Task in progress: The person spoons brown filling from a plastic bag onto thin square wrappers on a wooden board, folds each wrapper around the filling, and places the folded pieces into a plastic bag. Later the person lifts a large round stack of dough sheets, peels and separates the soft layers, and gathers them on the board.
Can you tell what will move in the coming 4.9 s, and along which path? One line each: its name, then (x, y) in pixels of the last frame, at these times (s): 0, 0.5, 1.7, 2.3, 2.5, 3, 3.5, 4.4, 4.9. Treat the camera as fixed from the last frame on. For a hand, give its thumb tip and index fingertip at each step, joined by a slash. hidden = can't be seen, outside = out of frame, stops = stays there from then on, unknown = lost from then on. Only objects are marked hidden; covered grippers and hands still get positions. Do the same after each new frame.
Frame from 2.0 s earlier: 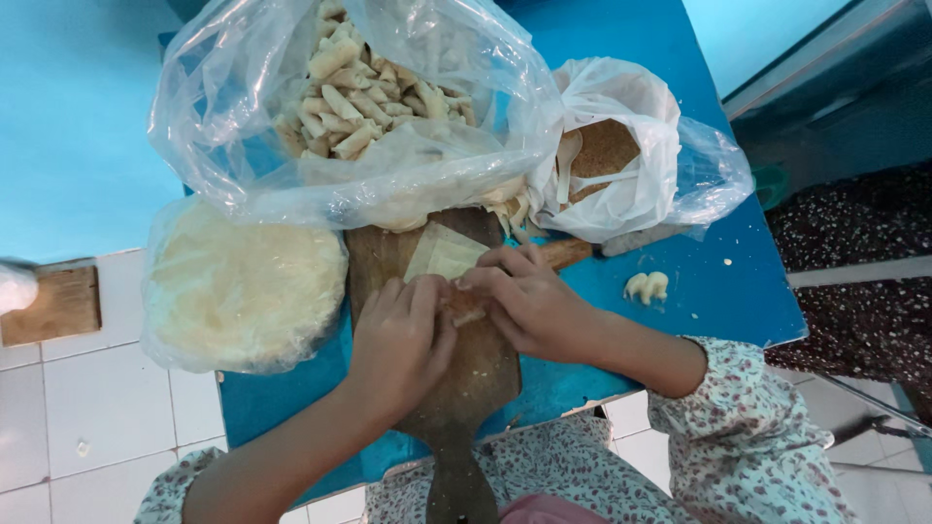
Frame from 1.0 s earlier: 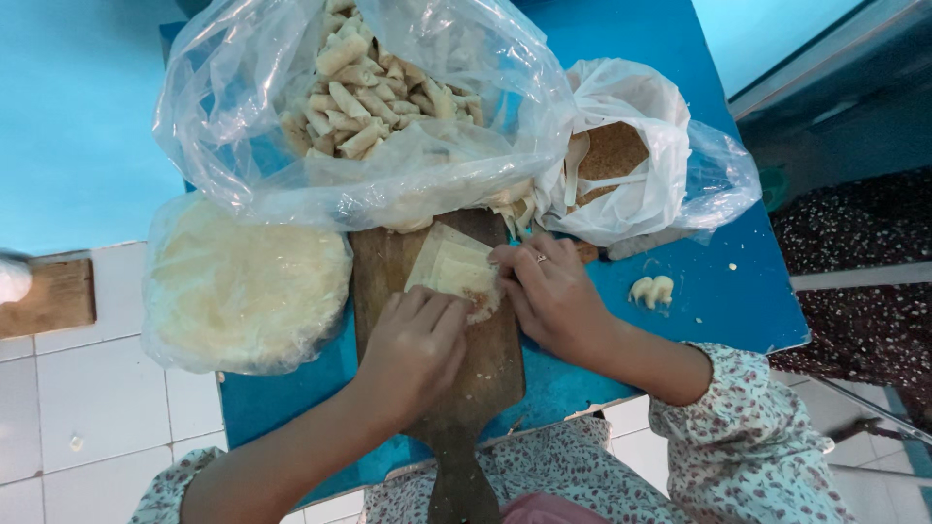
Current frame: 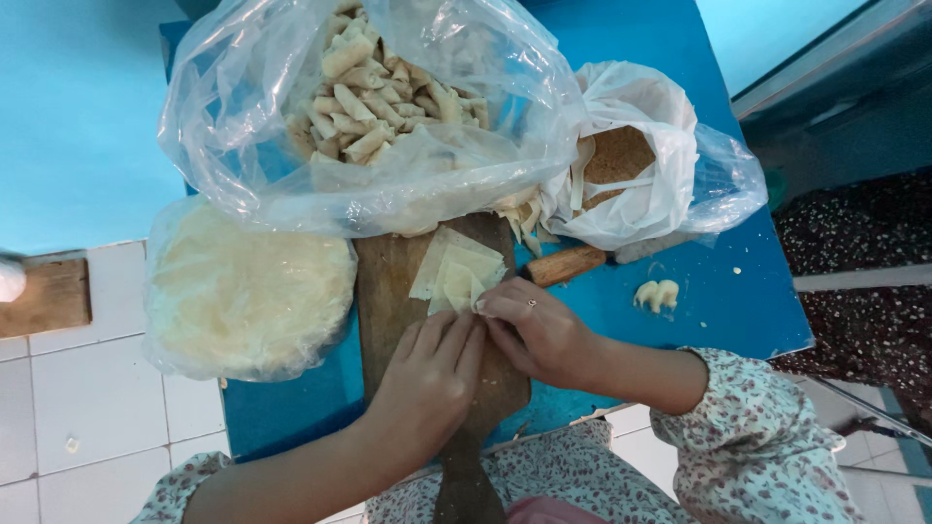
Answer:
thin pale pastry wrapper: (469, 298) (470, 298) (467, 288) (464, 283) (464, 279) (464, 283) (464, 282) (460, 282) (465, 291)
left hand: (465, 378)/(473, 319) (460, 367)/(467, 310) (460, 327)/(462, 300) (451, 319)/(463, 299) (454, 310)/(462, 296) (464, 319)/(457, 303) (457, 316)/(461, 293) (449, 305)/(449, 287) (453, 304)/(453, 290)
right hand: (486, 323)/(488, 305) (492, 321)/(492, 289) (501, 321)/(481, 305) (483, 311)/(478, 285) (490, 301)/(480, 288) (485, 294)/(485, 275) (481, 306)/(477, 278) (485, 302)/(469, 279) (492, 301)/(474, 296)

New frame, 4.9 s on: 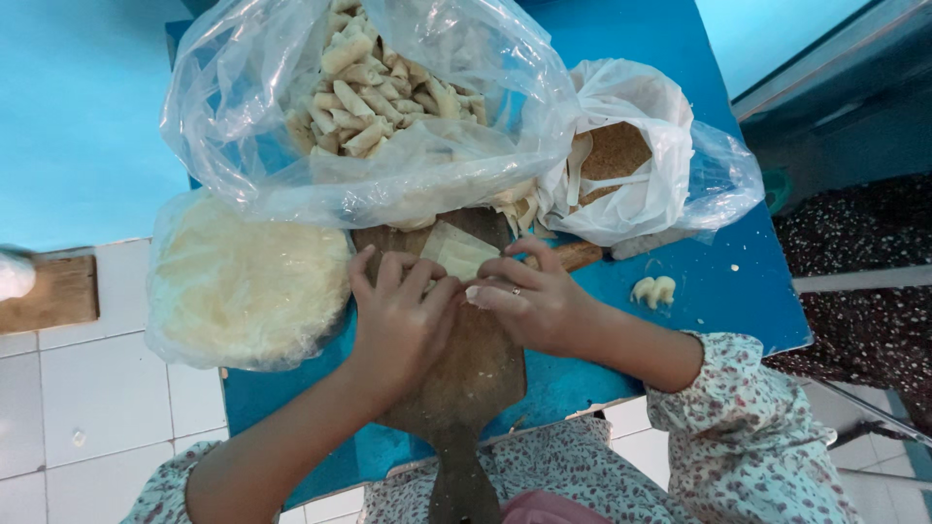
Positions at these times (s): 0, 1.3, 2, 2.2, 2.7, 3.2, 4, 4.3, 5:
small white plastic spoon: (575, 166) (575, 166) (575, 166) (572, 146) (584, 148) (596, 150) (490, 245) (477, 257) (548, 199)
thin pale pastry wrapper: (465, 287) (486, 301) hidden hidden hidden hidden hidden hidden hidden
left hand: (453, 300)/(452, 286) (457, 334)/(481, 308) (374, 155)/(393, 97) (429, 217)/(450, 178) (438, 305)/(400, 290) (427, 303)/(402, 302) (428, 289)/(420, 270) (435, 289)/(422, 267) (445, 283)/(431, 266)
right hand: (491, 298)/(473, 292) (501, 291)/(496, 206) (579, 200)/(584, 147) (548, 198)/(542, 151) (601, 145)/(604, 91) (612, 140)/(644, 88) (530, 223)/(547, 175) (532, 249)/(545, 226) (605, 208)/(634, 196)

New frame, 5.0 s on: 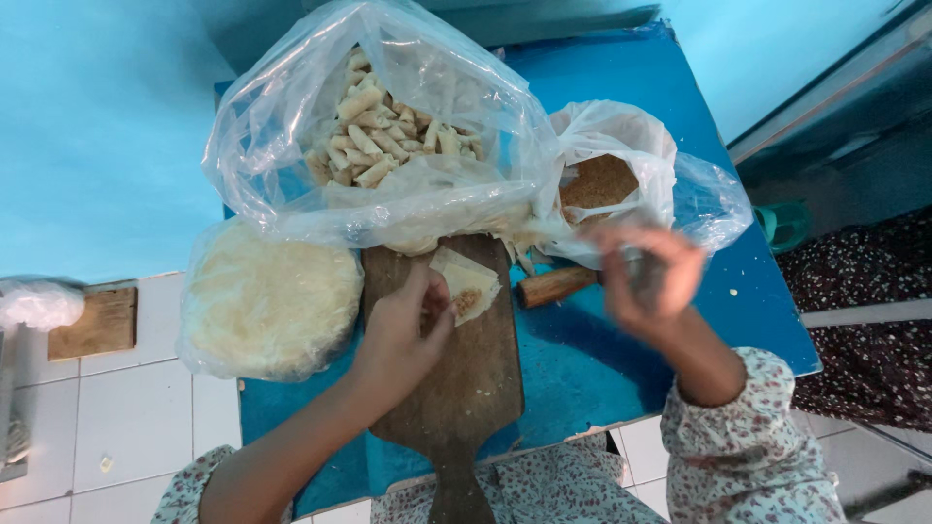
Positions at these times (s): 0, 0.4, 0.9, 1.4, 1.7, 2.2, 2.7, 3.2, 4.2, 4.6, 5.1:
small white plastic spoon: (546, 228) (589, 191) stops
left hand: (453, 309)/(439, 293) (453, 313)/(456, 294) (455, 343)/(466, 311) (455, 348)/(471, 313) (456, 346)/(468, 305) (468, 346)/(468, 312) (458, 332)/(465, 300) (457, 327)/(468, 308) (457, 318)/(459, 304) (454, 308)/(461, 297) (450, 304)/(455, 286)
right hand: (603, 236)/(626, 223) (536, 260)/(542, 229) (499, 293)/(497, 261) (489, 314)/(489, 291) (489, 323)/(489, 291) (499, 324)/(490, 296) (492, 321)/(481, 287) (488, 316)/(483, 271) (482, 314)/(476, 290) (485, 302)/(480, 267) (484, 308)/(469, 284)

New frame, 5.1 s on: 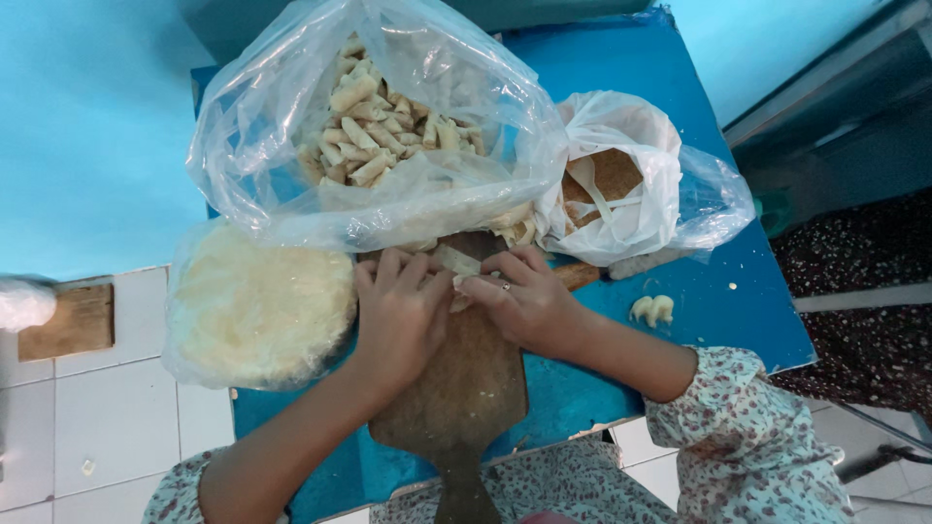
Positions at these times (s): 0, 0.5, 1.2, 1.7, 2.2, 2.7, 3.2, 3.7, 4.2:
small white plastic spoon: (590, 186) (590, 186) (590, 186) (590, 186) (590, 186) (595, 166) (590, 183) (609, 185) (478, 264)
thin pale pastry wrapper: (457, 290) (459, 291) (458, 266) (484, 305) hidden hidden hidden hidden hidden
left hand: (446, 300)/(451, 282) (445, 303)/(448, 290) (438, 284)/(444, 246) (441, 331)/(473, 292) (355, 196)/(372, 152) (452, 310)/(451, 278) (432, 311)/(406, 290) (421, 303)/(412, 261) (429, 308)/(408, 283)
right hand: (480, 303)/(466, 280) (482, 310)/(469, 291) (479, 274)/(469, 245) (494, 294)/(485, 238) (564, 208)/(593, 172) (593, 178)/(600, 147) (599, 174)/(622, 142) (640, 167)/(675, 136) (519, 258)/(535, 226)

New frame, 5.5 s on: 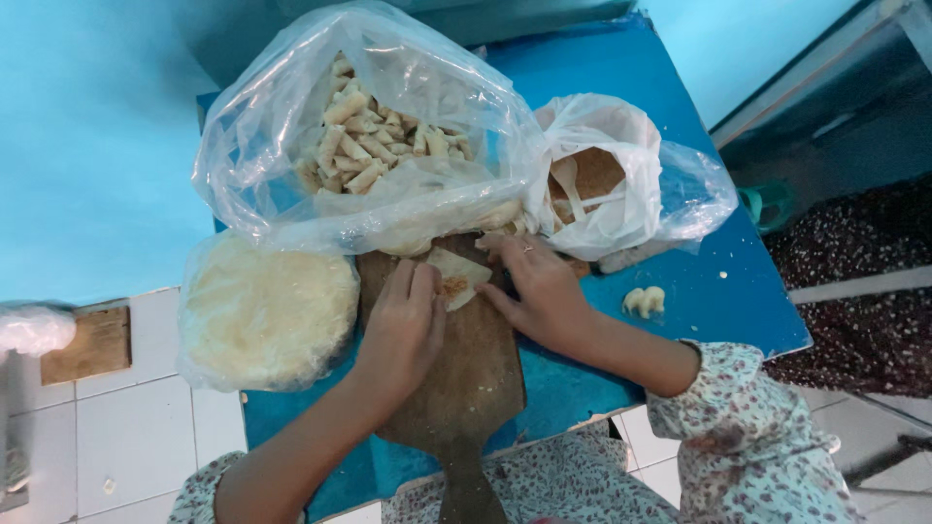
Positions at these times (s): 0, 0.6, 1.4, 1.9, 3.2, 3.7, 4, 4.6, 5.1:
left hand: (440, 300)/(434, 284) (448, 299)/(451, 286) (451, 304)/(451, 285) (451, 306)/(457, 294) (449, 309)/(452, 294) (448, 312)/(454, 287) (455, 303)/(454, 280) (441, 311)/(453, 287) (439, 296)/(447, 281)
right hand: (483, 285)/(484, 240) (488, 276)/(487, 224) (471, 293)/(475, 260) (494, 277)/(492, 230) (491, 310)/(477, 250) (479, 300)/(471, 250) (473, 298)/(461, 274) (475, 293)/(461, 273) (470, 286)/(458, 258)

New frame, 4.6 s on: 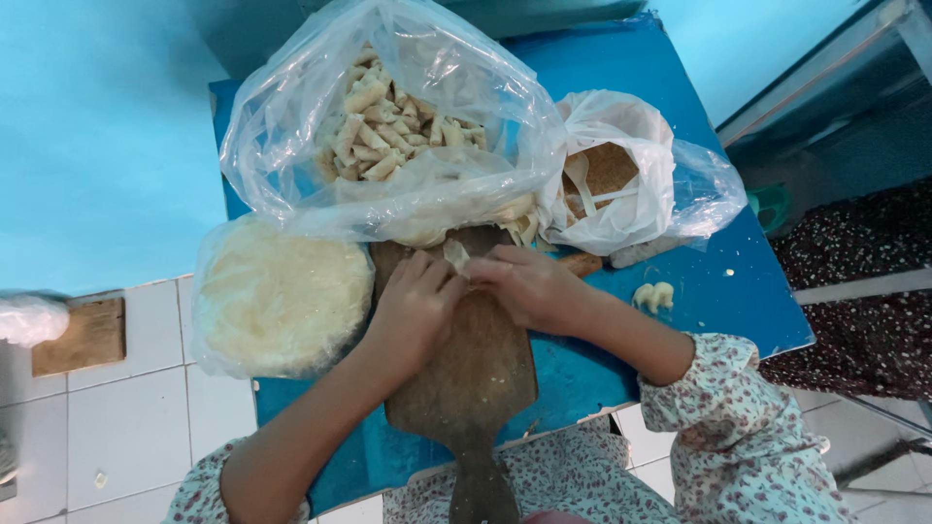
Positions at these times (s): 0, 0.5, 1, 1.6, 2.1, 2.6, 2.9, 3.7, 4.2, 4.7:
thin pale pastry wrapper: (457, 258) (458, 262) (456, 260) (452, 262) (451, 262) (452, 260) (443, 252) (478, 282) (489, 314) hidden
left hand: (447, 306)/(460, 282) (447, 291)/(455, 276) (448, 291)/(455, 273) (440, 281)/(444, 262) (441, 280)/(439, 265) (434, 283)/(439, 263) (434, 273)/(435, 240) (454, 298)/(464, 268) (469, 326)/(478, 299) (408, 172)/(408, 117)
right hand: (481, 288)/(469, 268) (477, 281)/(467, 252) (474, 279)/(466, 256) (476, 276)/(461, 255) (476, 285)/(459, 261) (476, 296)/(457, 269) (469, 287)/(445, 253) (493, 274)/(508, 211) (495, 297)/(479, 232) (485, 317)/(463, 246)

